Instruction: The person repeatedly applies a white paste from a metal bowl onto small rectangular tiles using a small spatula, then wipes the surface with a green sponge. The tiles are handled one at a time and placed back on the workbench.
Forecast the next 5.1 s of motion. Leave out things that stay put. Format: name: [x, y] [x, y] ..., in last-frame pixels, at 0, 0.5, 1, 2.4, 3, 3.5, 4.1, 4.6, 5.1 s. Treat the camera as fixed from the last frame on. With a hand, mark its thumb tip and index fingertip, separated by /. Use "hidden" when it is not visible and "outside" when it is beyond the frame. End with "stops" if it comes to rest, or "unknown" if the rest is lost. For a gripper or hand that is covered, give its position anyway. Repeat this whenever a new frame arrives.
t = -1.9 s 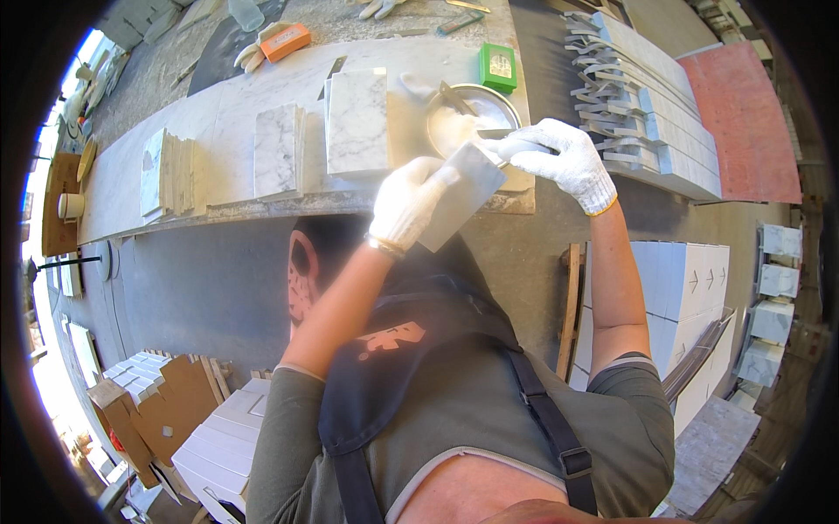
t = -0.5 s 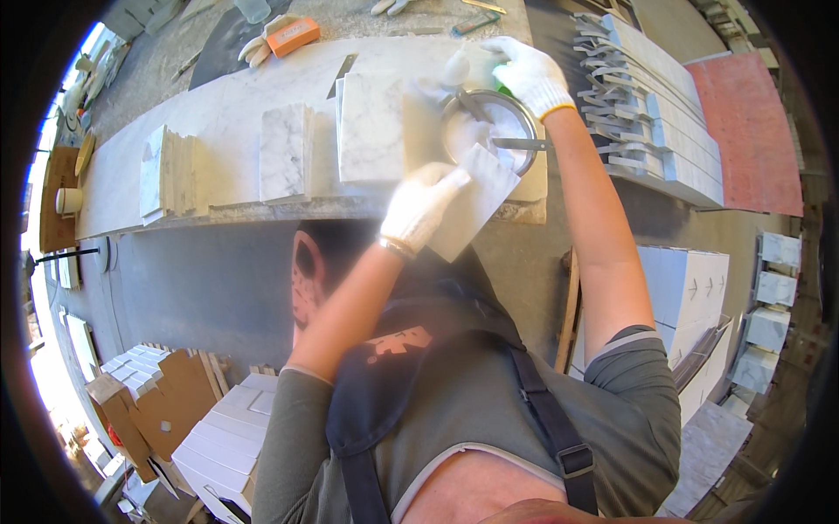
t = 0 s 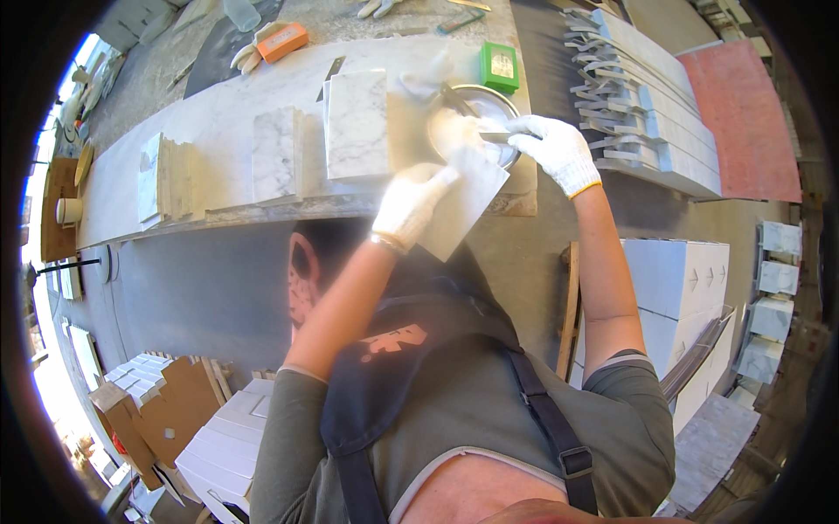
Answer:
white marble tile: [463, 203] [463, 203] [458, 185] [394, 140] [386, 141] stops
flat metal spatula blade: [498, 136] [499, 137] [511, 129] [394, 189] [406, 153] [400, 155] [397, 156] [399, 153] [437, 152]
left hand: [455, 174]/[450, 181] [457, 176]/[453, 184] [454, 166]/[467, 179] [386, 120]/[377, 84] [398, 111]/[409, 83] [397, 110]/[408, 82] [396, 110]/[407, 84] [398, 110]/[408, 83] [396, 116]/[402, 93]
right hand: [512, 137]/[512, 128] [517, 135]/[512, 131] [533, 140]/[528, 124] [421, 194]/[416, 182] [450, 157]/[442, 141] [442, 169]/[431, 149] [440, 164]/[426, 147] [438, 162]/[424, 143] [455, 172]/[451, 149]

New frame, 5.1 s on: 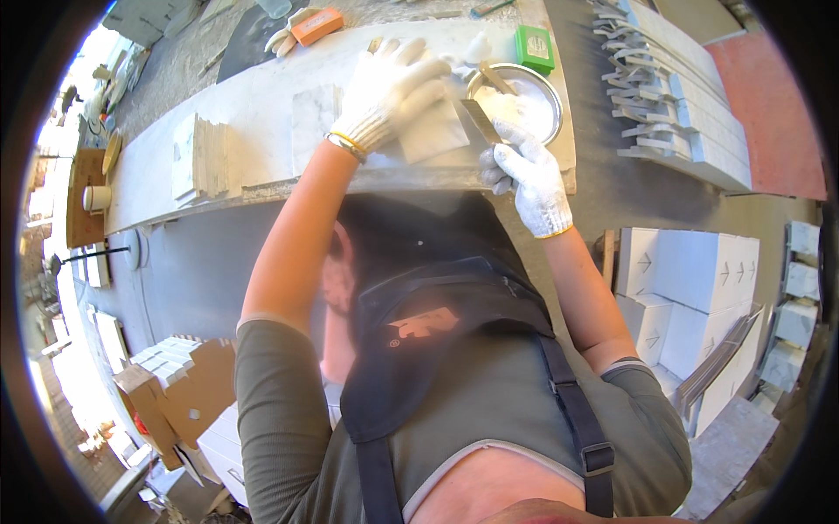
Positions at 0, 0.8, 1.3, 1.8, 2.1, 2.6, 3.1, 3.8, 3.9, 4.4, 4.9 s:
white marble tile: [427, 121] [423, 144] [424, 144] [423, 146] [423, 144] [433, 142] stops
flat metal spatula blade: [481, 123] [442, 136] [439, 132] [447, 140] [457, 137] [475, 151] [471, 151] [472, 146] [472, 146] [469, 147] [438, 180]
left hand: [437, 91]/[442, 70] [435, 105]/[439, 90] [438, 103]/[439, 90] [438, 102]/[438, 86] stops
right hand: [497, 146]/[492, 125] [460, 155]/[441, 137] [460, 156]/[442, 139] [466, 163]/[442, 147] [474, 164]/[467, 145] [488, 179]/[492, 156] [483, 185]/[486, 164] [485, 173]/[489, 154] [488, 177]/[494, 155] [481, 187]/[483, 167] [462, 185]/[463, 172]

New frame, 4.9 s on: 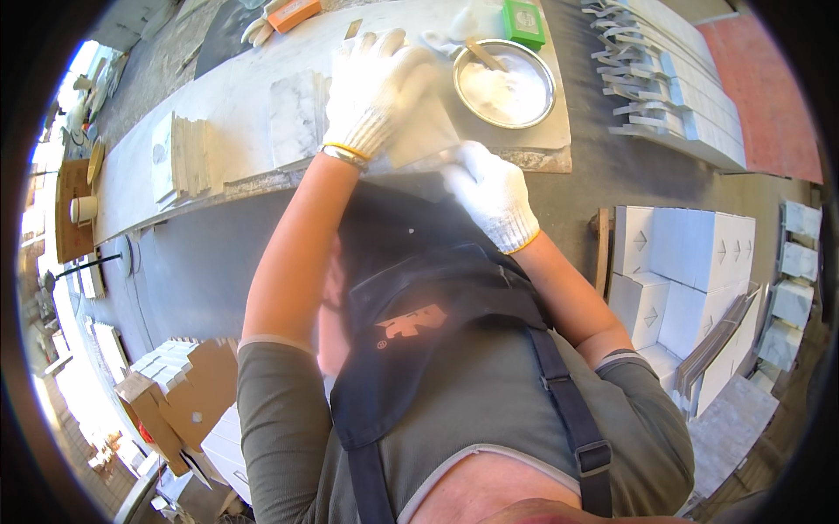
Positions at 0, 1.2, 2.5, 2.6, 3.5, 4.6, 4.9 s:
white marble tile: [417, 123] [411, 102] [447, 99] [446, 98] [454, 98] stops
flat metal spatula blade: [426, 162] [509, 129] [527, 90] [520, 88] [472, 107] [472, 87] [475, 84]
left hand: [426, 73]/[424, 60] [409, 145]/[434, 115] [451, 115]/[460, 81] [448, 115]/[456, 80] [435, 111]/[455, 84] [431, 104]/[448, 71] [434, 106]/[447, 69]
right hand: [452, 166]/[453, 153] [531, 146]/[521, 141] [561, 111]/[547, 99] [554, 106]/[539, 91] [514, 108]/[485, 90] [507, 110]/[498, 90] [507, 110]/[499, 82]

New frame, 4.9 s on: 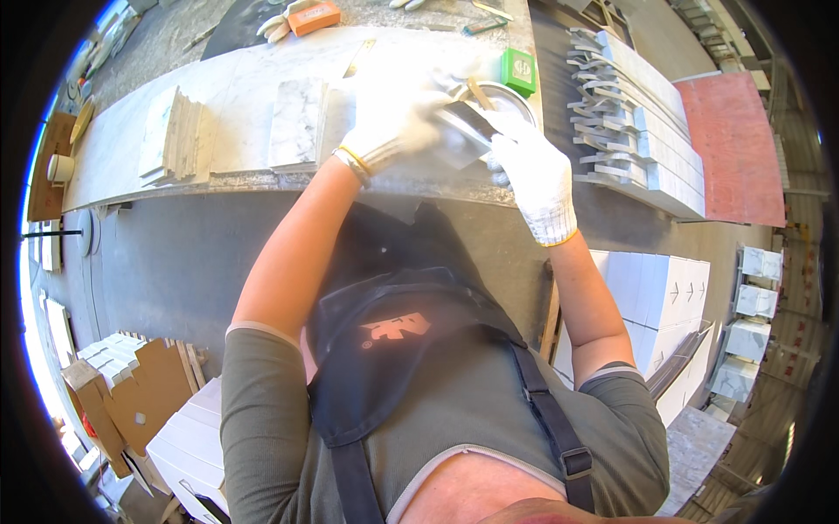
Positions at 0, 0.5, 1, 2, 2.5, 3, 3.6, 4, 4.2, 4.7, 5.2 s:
white marble tile: [452, 131] [455, 133] [456, 131] [454, 132] [451, 130] [451, 132] [454, 92] [404, 122] [400, 137] stops
flat metal spatula blade: [473, 121] [481, 122] [479, 118] [474, 114] [468, 115] [491, 110] [567, 143] [523, 138] [474, 139] [424, 152] [441, 163]
left hand: [430, 134]/[448, 103] [426, 137]/[460, 117] [424, 135]/[459, 115] [422, 132]/[456, 116] [423, 132]/[452, 116] [421, 135]/[449, 116] [442, 104]/[462, 77] [403, 154]/[428, 134] [398, 194]/[414, 126] [394, 189]/[396, 105] [377, 167]/[394, 104]
right hand: [498, 148]/[495, 122] [502, 157]/[505, 125] [501, 150]/[502, 124] [494, 152]/[498, 127] [486, 142]/[486, 116] [505, 142]/[506, 113] [567, 170]/[568, 147] [529, 171]/[523, 151] [493, 165]/[486, 138] [452, 164]/[440, 148] [471, 176]/[459, 154]

